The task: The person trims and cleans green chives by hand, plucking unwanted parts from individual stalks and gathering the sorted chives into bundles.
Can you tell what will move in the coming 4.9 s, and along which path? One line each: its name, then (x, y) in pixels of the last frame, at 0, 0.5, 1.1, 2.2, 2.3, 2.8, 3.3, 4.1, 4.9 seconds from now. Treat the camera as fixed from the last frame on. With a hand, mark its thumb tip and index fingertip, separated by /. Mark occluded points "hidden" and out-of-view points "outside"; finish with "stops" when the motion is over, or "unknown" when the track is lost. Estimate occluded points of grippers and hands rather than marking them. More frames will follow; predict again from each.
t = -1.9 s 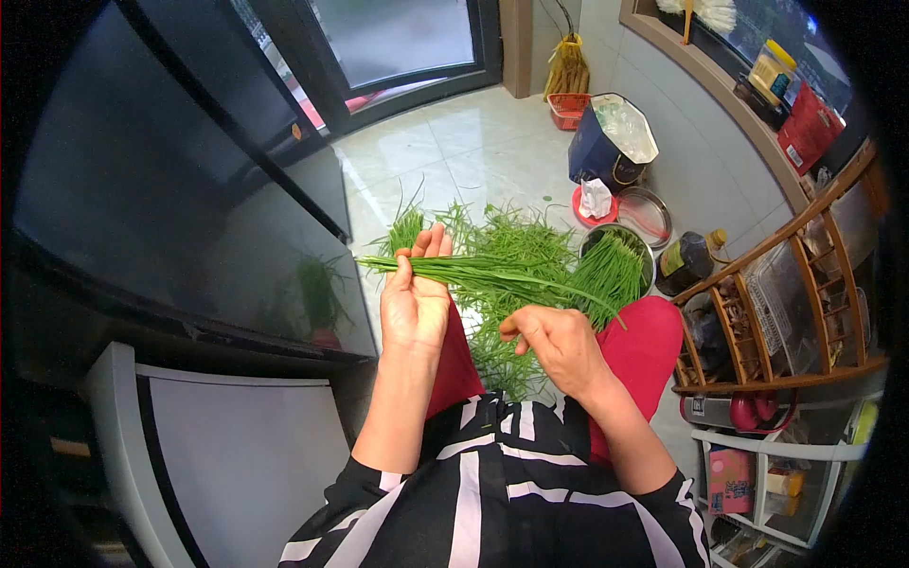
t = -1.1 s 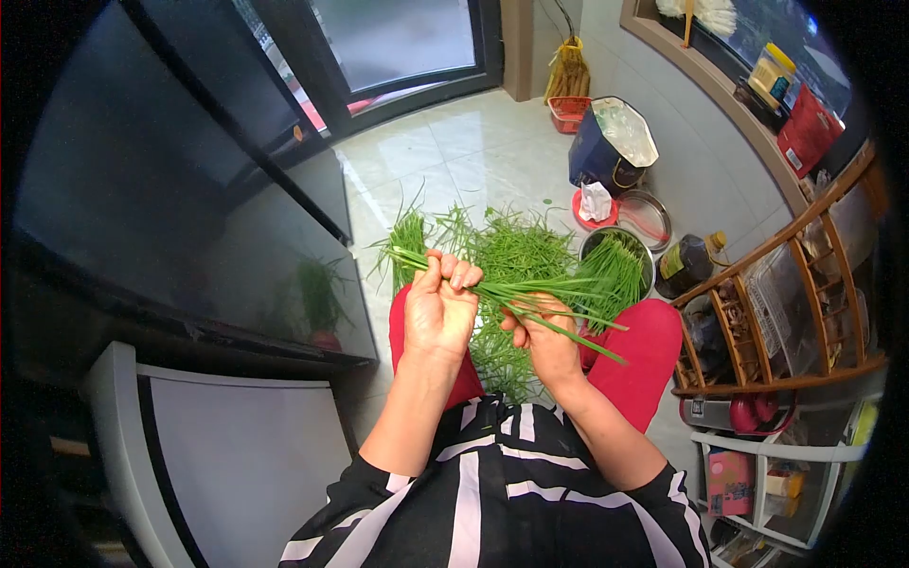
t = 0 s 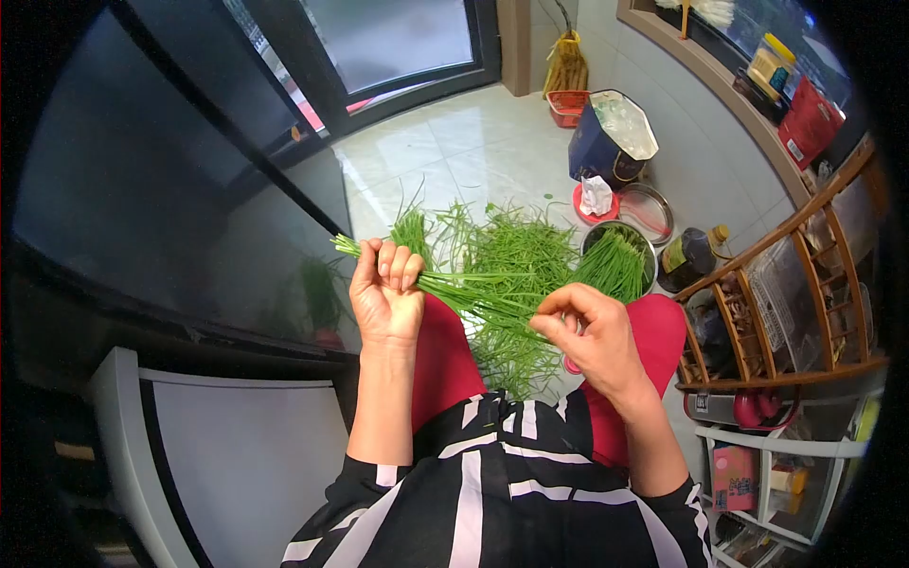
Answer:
left hand: (359, 240)/(372, 249) (344, 244)/(362, 258) (354, 242)/(372, 260) (350, 243)/(367, 261) (351, 242)/(367, 260) (372, 244)/(387, 262) (356, 253)/(374, 263) (350, 256)/(369, 263) (347, 249)/(363, 258)
right hand: (539, 323)/(550, 315) (555, 307)/(555, 314) (517, 325)/(519, 318) (542, 307)/(532, 295) (541, 304)/(532, 296) (557, 274)/(539, 278) (588, 299)/(587, 317) (557, 287)/(552, 295) (534, 346)/(539, 345)

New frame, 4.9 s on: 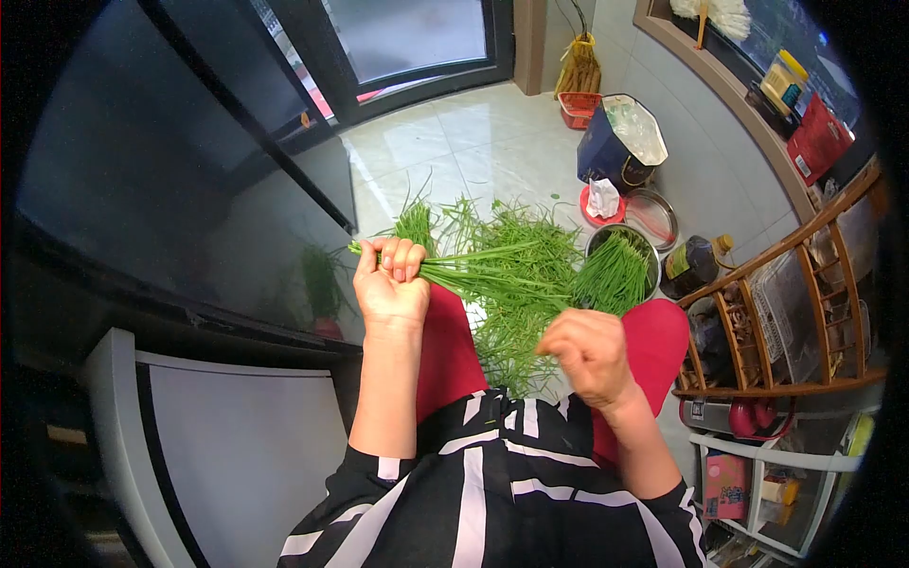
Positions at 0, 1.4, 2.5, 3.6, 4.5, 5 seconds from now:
bundle of trimmed green chives: (454, 274) (462, 306) (460, 304) (452, 296) (454, 290) (456, 290)
left hand: (358, 237)/(375, 247) (375, 226)/(389, 275) (370, 230)/(386, 273) (357, 233)/(374, 275) (356, 240)/(372, 276) (367, 241)/(389, 268)
right hand: (547, 343)/(551, 342) (551, 301)/(549, 291) (575, 304)/(577, 294) (531, 329)/(537, 321) (544, 309)/(547, 300) (583, 271)/(582, 263)

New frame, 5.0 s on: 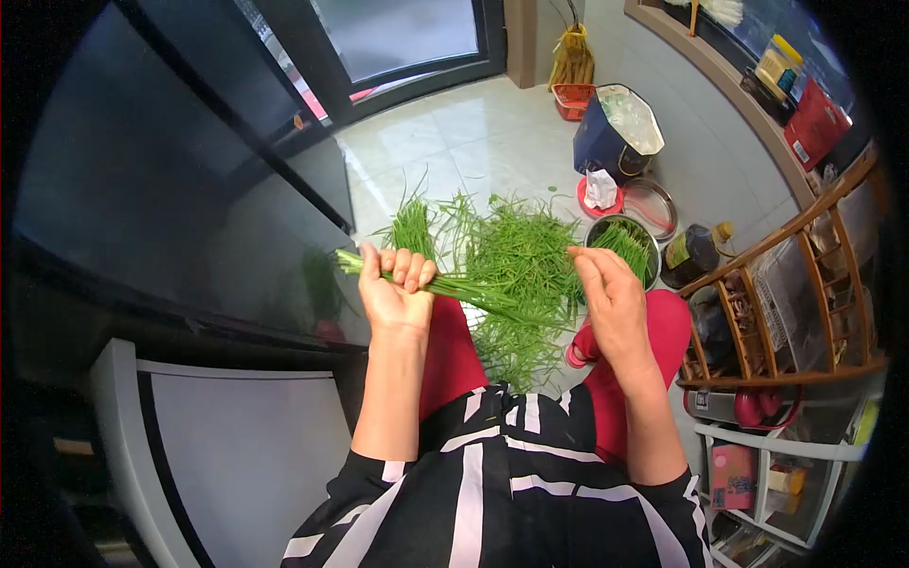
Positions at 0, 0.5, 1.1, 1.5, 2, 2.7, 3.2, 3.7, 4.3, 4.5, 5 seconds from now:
bundle of trimmed green chives: (452, 287) (484, 280) (487, 296) (478, 293) (471, 286) (465, 278) (469, 273) (449, 247) (542, 257) (578, 237) (614, 266)
left hand: (361, 241)/(384, 267) (468, 245)/(476, 248) (467, 253)/(477, 247) (437, 246)/(451, 250) (431, 244)/(446, 248) (419, 239)/(436, 244) (414, 240)/(432, 242) (422, 217)/(433, 224) (557, 262)/(560, 272) (572, 268)/(573, 272) (523, 242)/(519, 242)
right hand: (580, 264)/(578, 255) (513, 304)/(519, 295) (526, 297)/(504, 311) (563, 315)/(548, 302) (584, 304)/(575, 289) (572, 305)/(575, 295) (532, 307)/(543, 314) (542, 317)/(543, 310) (541, 246)/(533, 255) (591, 211)/(581, 214) (624, 244)/(620, 249)

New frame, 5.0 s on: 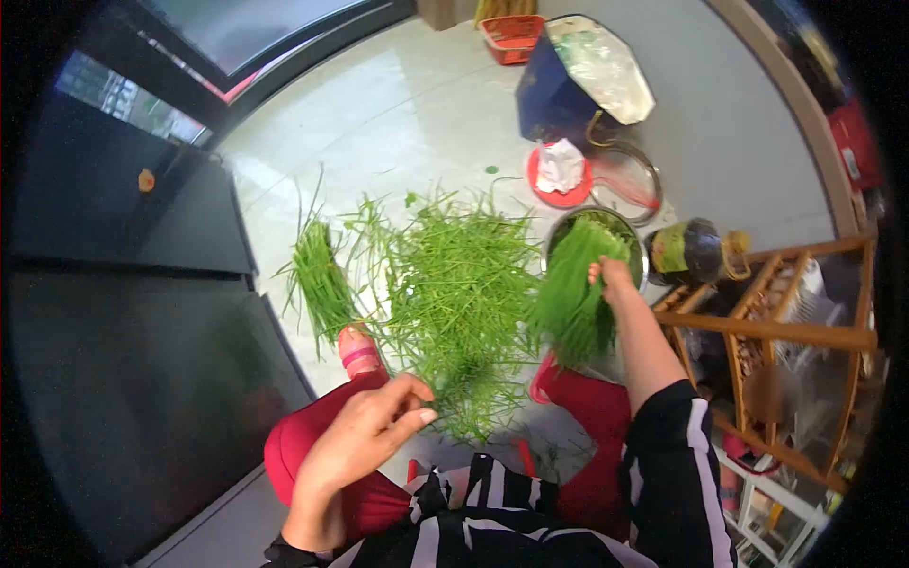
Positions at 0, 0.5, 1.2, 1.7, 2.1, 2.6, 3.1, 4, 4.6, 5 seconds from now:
bundle of trimmed green chives: (585, 287) (563, 274) hidden hidden hidden hidden hidden hidden hidden hidden
bunch of untrimmed green chives: hidden hidden (316, 281) (306, 283) (297, 285) (289, 290) (291, 289) (267, 303) (183, 286) (249, 280)
left hand: (429, 414)/(424, 404) (328, 296)/(318, 300) (315, 269)/(301, 280) (307, 280)/(299, 269) (293, 271)/(293, 269) (281, 277)/(283, 273) (293, 275)/(292, 272) (268, 289)/(266, 286) (165, 281)/(169, 275) (244, 256)/(255, 251)
right hand: (598, 256)/(594, 261) (576, 245)/(582, 232) (436, 317)/(425, 295) (423, 333)/(412, 309) (417, 333)/(402, 309) (420, 332)/(416, 309) (333, 294)/(319, 282) (336, 280)/(328, 269) (332, 282)/(328, 265) (329, 251)/(341, 255)

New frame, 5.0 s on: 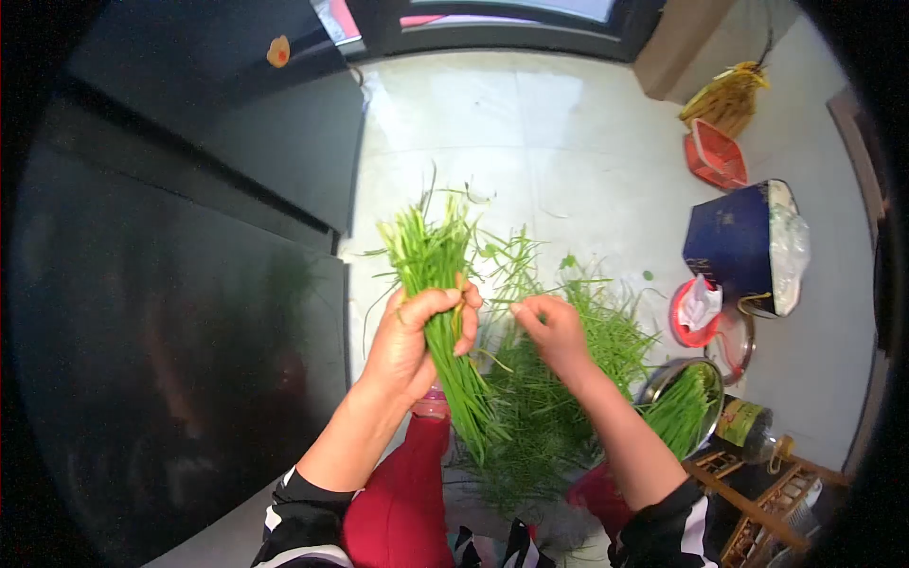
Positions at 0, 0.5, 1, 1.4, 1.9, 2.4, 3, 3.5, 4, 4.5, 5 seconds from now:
bunch of untrimmed green chives: (443, 327) (686, 533) (705, 487) (721, 480) (719, 488) (707, 483) (697, 481) (659, 444) (703, 449) (696, 436) (698, 449)
small bunch of sorted chive stalks: hidden hidden (767, 470) (752, 458) (734, 474) (750, 451) (763, 417) (774, 458) (732, 476) stops
left hand: (456, 290)/(468, 286) (738, 505)/(736, 488) (749, 449)/(735, 448) (751, 469)/(746, 456) (754, 470)/(740, 460) (747, 456)/(733, 449) (736, 455)/(721, 455) (713, 402)/(691, 395) (741, 437)/(729, 433) (729, 435)/(718, 429) (737, 439)/(724, 433)
right hand: (519, 310)/(526, 319) (748, 495)/(736, 476) (787, 456)/(779, 441) (778, 436)/(766, 419) (768, 426)/(749, 427) (785, 417)/(762, 420) (800, 400)/(792, 403) (800, 402)/(789, 403) (751, 425)/(740, 419) (739, 433)/(726, 426) (740, 442)/(727, 427)

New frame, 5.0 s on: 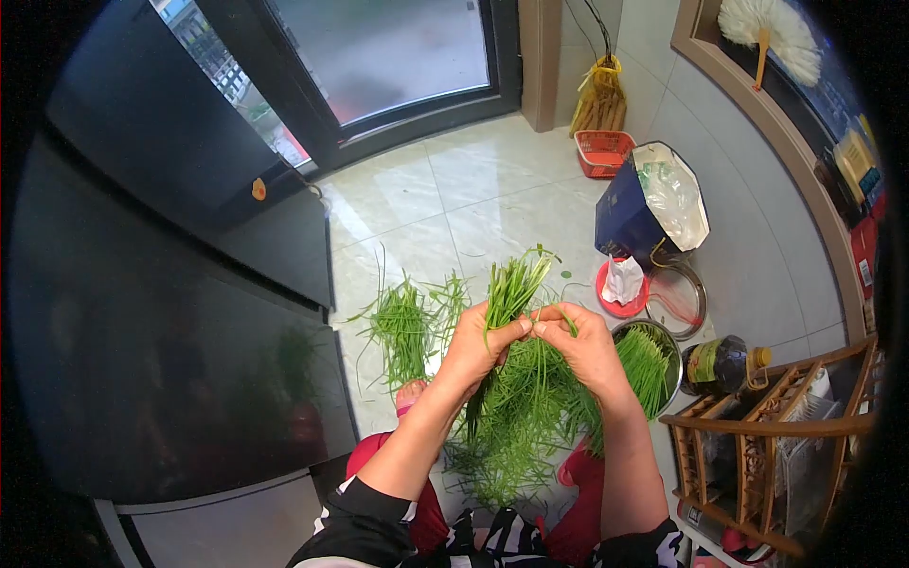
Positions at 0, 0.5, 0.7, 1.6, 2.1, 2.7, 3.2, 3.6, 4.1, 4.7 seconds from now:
bunch of untrimmed green chives: (497, 334) (492, 330) (463, 322) (515, 341) (507, 341) (429, 321) (492, 343) (504, 342) (502, 343) (399, 319)
small bunch of sorted chive stalks: (565, 362) (560, 363) (571, 360) (587, 344) (617, 337) (643, 329) (591, 351) (592, 349) (613, 347) (681, 329)
left hand: (532, 322)/(526, 323) (518, 313)/(514, 311) (487, 295)/(484, 300) (544, 335)/(543, 328) (530, 312)/(523, 316) (435, 274)/(439, 287) (512, 307)/(512, 317) (533, 325)/(527, 325) (533, 325)/(523, 326) (395, 273)/(392, 279)
right hand: (539, 323)/(536, 322) (533, 332)/(535, 343) (560, 317)/(551, 322) (565, 296)/(563, 304) (611, 281)/(604, 286) (664, 271)/(648, 275) (602, 283)/(588, 301) (566, 295)/(569, 302) (613, 281)/(608, 295) (703, 275)/(693, 290)

